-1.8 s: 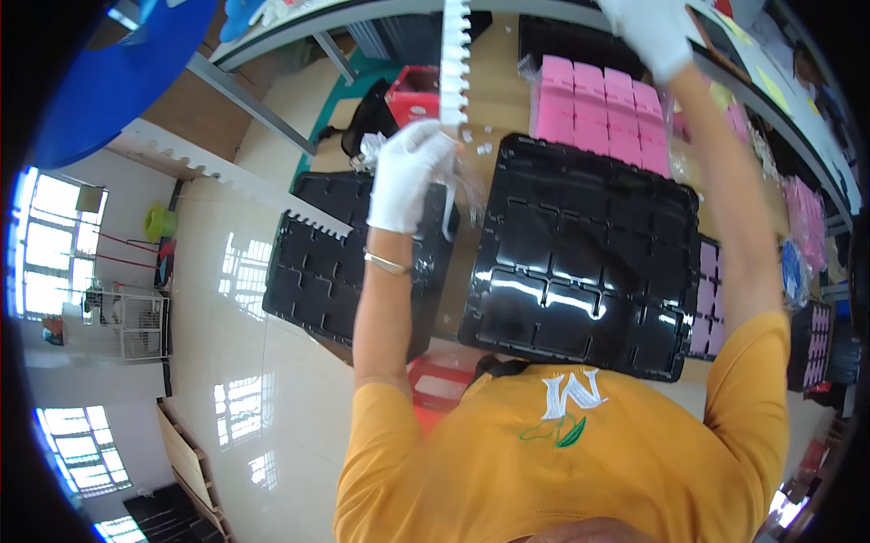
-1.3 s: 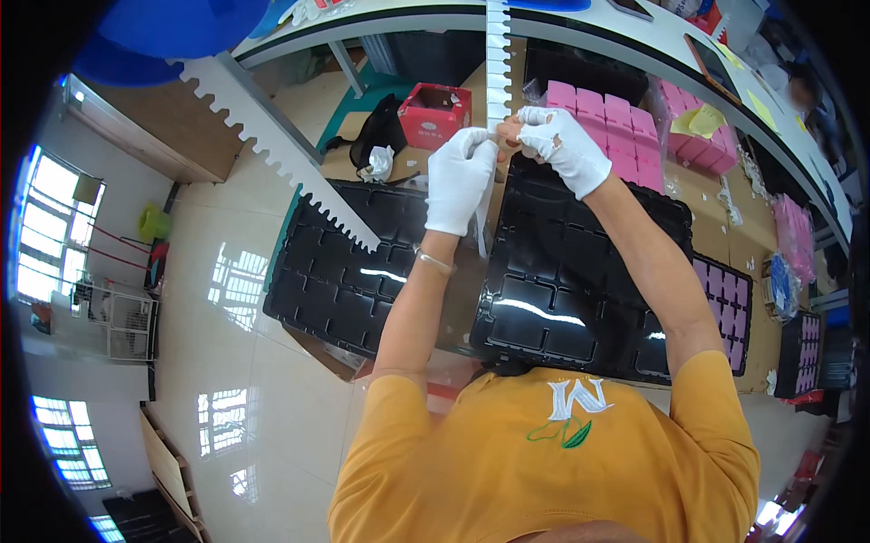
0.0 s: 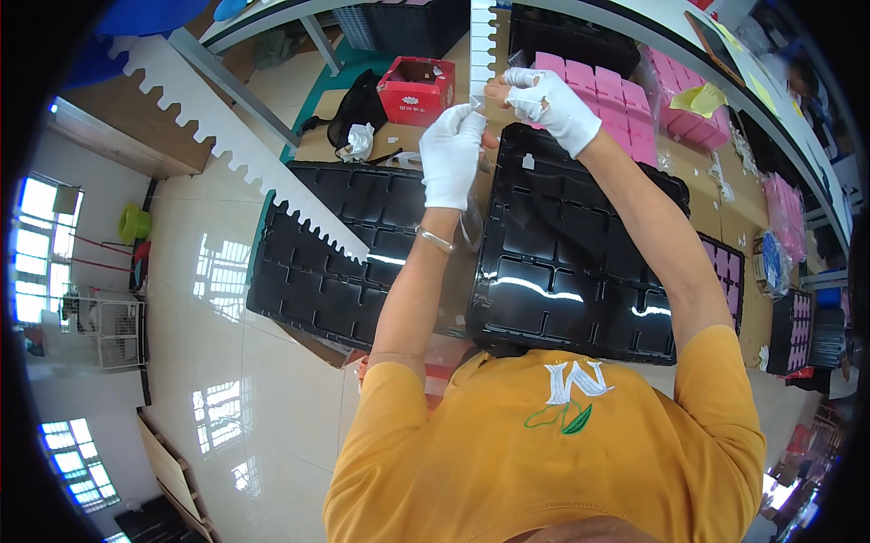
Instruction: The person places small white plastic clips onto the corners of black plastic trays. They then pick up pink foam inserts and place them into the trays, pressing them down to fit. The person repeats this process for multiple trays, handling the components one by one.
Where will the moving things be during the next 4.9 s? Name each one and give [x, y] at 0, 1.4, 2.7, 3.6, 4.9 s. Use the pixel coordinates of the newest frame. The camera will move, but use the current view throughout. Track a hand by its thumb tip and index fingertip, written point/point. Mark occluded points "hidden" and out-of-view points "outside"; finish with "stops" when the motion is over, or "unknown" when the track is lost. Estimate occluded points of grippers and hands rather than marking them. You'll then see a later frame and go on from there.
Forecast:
white strip of adhesive tabs: [483, 57] [480, 45] [459, 34] [499, 40] [499, 59]
small white tab: [481, 94] [505, 294] stops
small white tab: hidden [479, 75] [668, 207] stops
left hand: [480, 112]/[485, 112] [474, 114]/[474, 105] [464, 101]/[469, 101] [461, 90]/[460, 84] [478, 140]/[486, 143]
right hand: [486, 91]/[488, 91] [484, 74]/[484, 75] [591, 124]/[587, 111] [564, 63]/[570, 74] [508, 100]/[501, 102]

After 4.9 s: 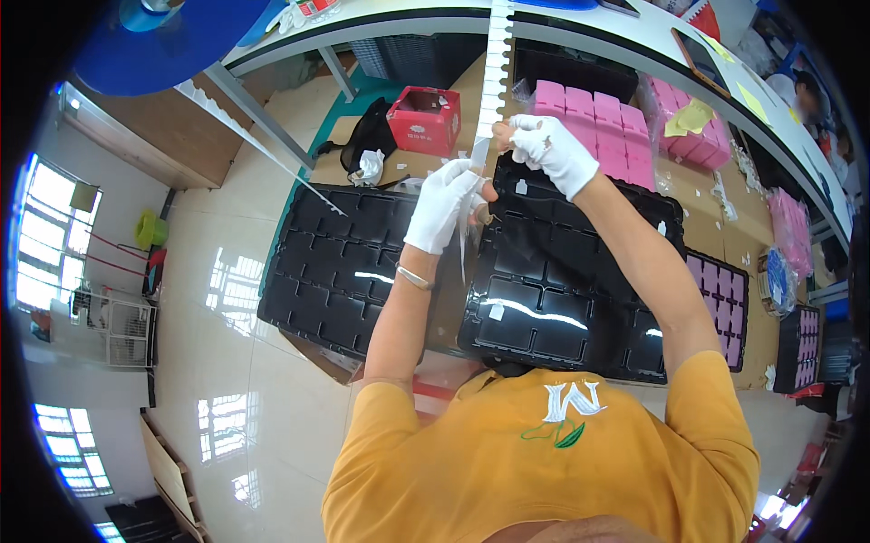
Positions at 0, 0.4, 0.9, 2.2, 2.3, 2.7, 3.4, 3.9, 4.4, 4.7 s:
white strip of adhesive tabs: [493, 90] [495, 82] [508, 53] stops
small white tab: [488, 130] [490, 135] [602, 269] [653, 339] stops
left hand: [474, 168]/[482, 170] [483, 145]/[487, 146] [442, 160]/[424, 141] [480, 306]/[482, 293] [480, 307]/[483, 295] [476, 311]/[482, 297] [468, 315]/[477, 306] [489, 186]/[490, 175] [502, 180]/[498, 171] [498, 180]/[499, 173]
right hand: [500, 129]/[496, 131] [490, 135]/[491, 135] [611, 270]/[618, 261] [657, 322]/[672, 320] [656, 320]/[671, 319] [661, 317]/[674, 319] [664, 322]/[675, 327] [668, 320]/[679, 324] [670, 323]/[680, 327] [675, 324]/[683, 330]

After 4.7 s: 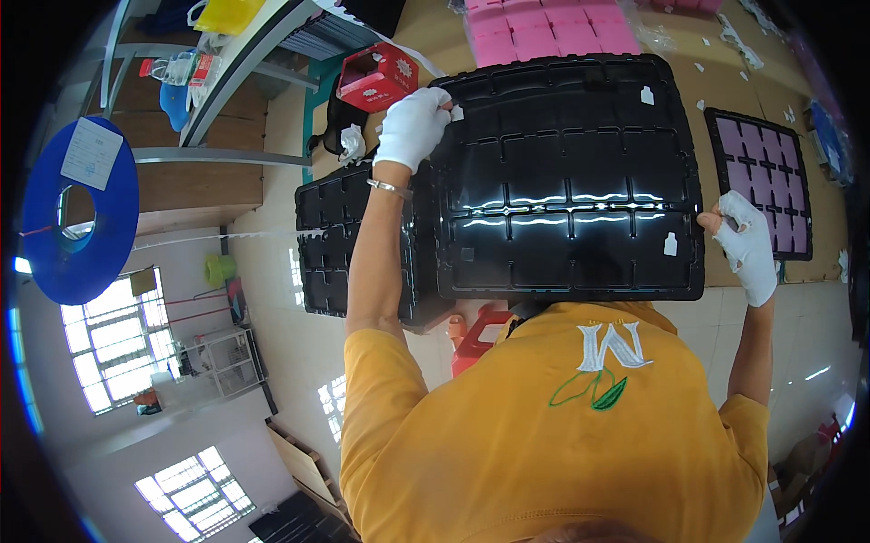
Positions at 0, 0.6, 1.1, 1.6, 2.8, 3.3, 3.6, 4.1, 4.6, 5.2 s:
small white tab: [647, 95] [647, 95] [647, 95] [647, 95] [636, 97] [639, 98] [635, 99] [641, 98] [655, 169] hidden
left hand: [448, 111]/[448, 103] [450, 110]/[451, 104] [452, 108]/[450, 101] [447, 114]/[449, 108] [628, 93]/[622, 85] [626, 96]/[621, 88] [623, 92]/[616, 86] [625, 92]/[627, 86] [629, 159]/[634, 148] [646, 236]/[648, 235]
right hand: [704, 217]/[719, 223] [705, 224]/[718, 230] [711, 229]/[725, 239] [716, 239]/[730, 248] [735, 236]/[744, 245] [725, 204]/[736, 213] [723, 205]/[733, 214] [724, 216]/[733, 225] [736, 227]/[744, 236] [732, 226]/[740, 235]

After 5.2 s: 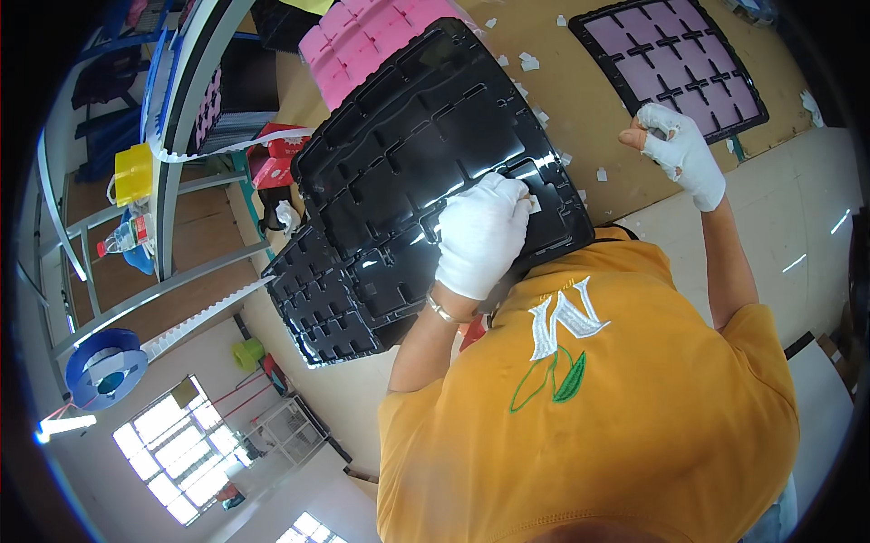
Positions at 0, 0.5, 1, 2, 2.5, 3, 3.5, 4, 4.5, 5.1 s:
small white tab: [533, 204] [534, 204] [532, 205] [528, 205] [525, 224] [521, 247] [534, 207] [531, 211] [534, 213] hidden
left hand: [519, 201]/[522, 198] [520, 200]/[523, 196] [519, 203]/[529, 197] [523, 196]/[519, 196] [441, 318]/[441, 309] [510, 243]/[503, 238] [529, 203]/[517, 188] [528, 212]/[507, 187] [522, 206]/[520, 201] [535, 238]/[539, 233]
right hand: [625, 136]/[646, 139] [623, 133]/[643, 138] [638, 155]/[656, 160] [632, 153]/[644, 151] [633, 128]/[645, 130] [601, 140]/[619, 138] [631, 142]/[646, 146] [635, 137]/[648, 140] [634, 134]/[647, 138] [641, 147]/[651, 149]

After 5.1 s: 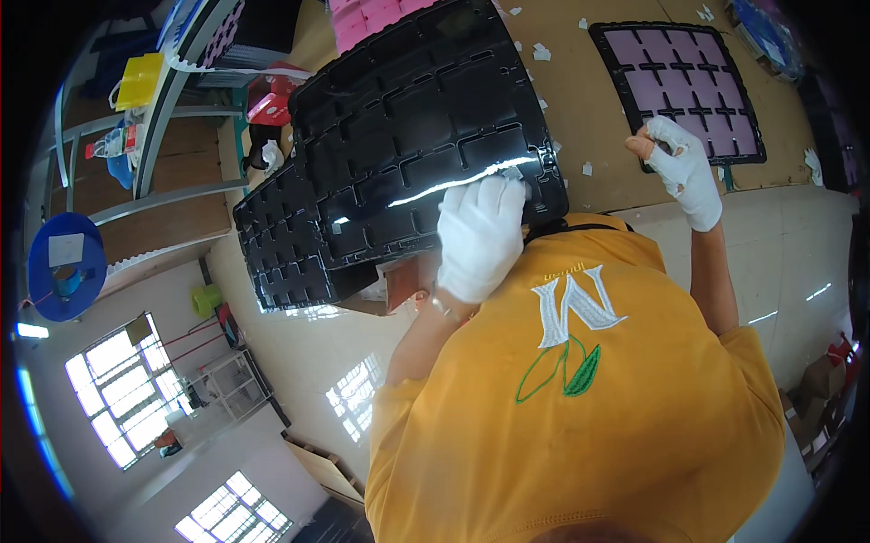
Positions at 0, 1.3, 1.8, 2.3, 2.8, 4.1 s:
pink foam insert sheet: [374, 16] [374, 16] [374, 16] outside outside outside
left hand: [512, 203]/[517, 198] [326, 51]/[326, 48] [361, 71]/[355, 75] [345, 63]/[348, 63] [346, 27]/outside [276, 24]/[267, 12]
right hand: [633, 143]/[642, 148] [502, 2]/outside [504, 3]/outside [496, 6]/outside [489, 8]/outside outside

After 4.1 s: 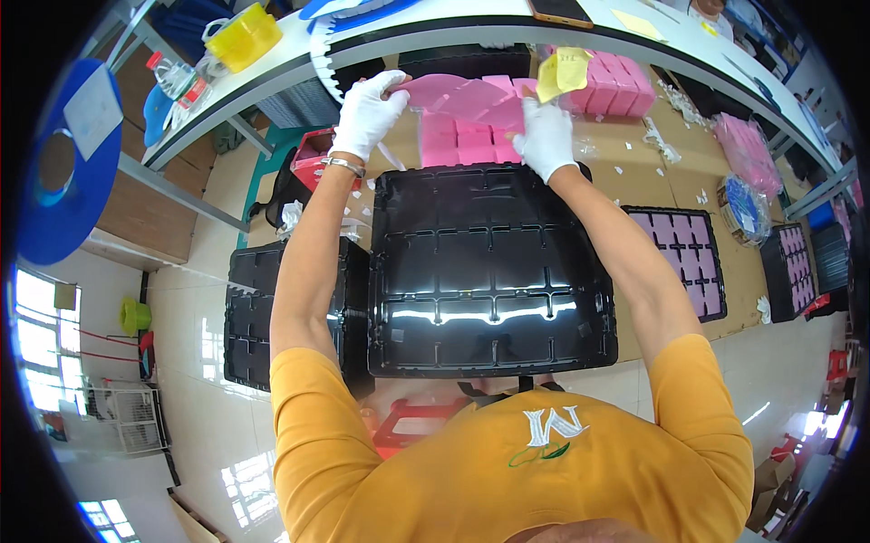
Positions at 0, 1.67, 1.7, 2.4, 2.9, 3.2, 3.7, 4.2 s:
pink foam insert sheet: [469, 98] [476, 272] [479, 271] [487, 275] [487, 273] [486, 270] [491, 265] [487, 271]
left hand: [403, 96]/[399, 78] [392, 352]/[400, 346] [393, 355]/[400, 350] [400, 390]/[392, 364] [395, 381]/[392, 357] [374, 256]/[362, 229] [394, 233]/[393, 213] [376, 246]/[371, 226]
right hand: [514, 134]/[525, 93] [592, 349]/[578, 340] [590, 351]/[578, 343] [592, 384]/[592, 374] [611, 361]/[613, 346] [603, 239]/[612, 212] [583, 216]/[578, 198] [605, 259]/[605, 240]

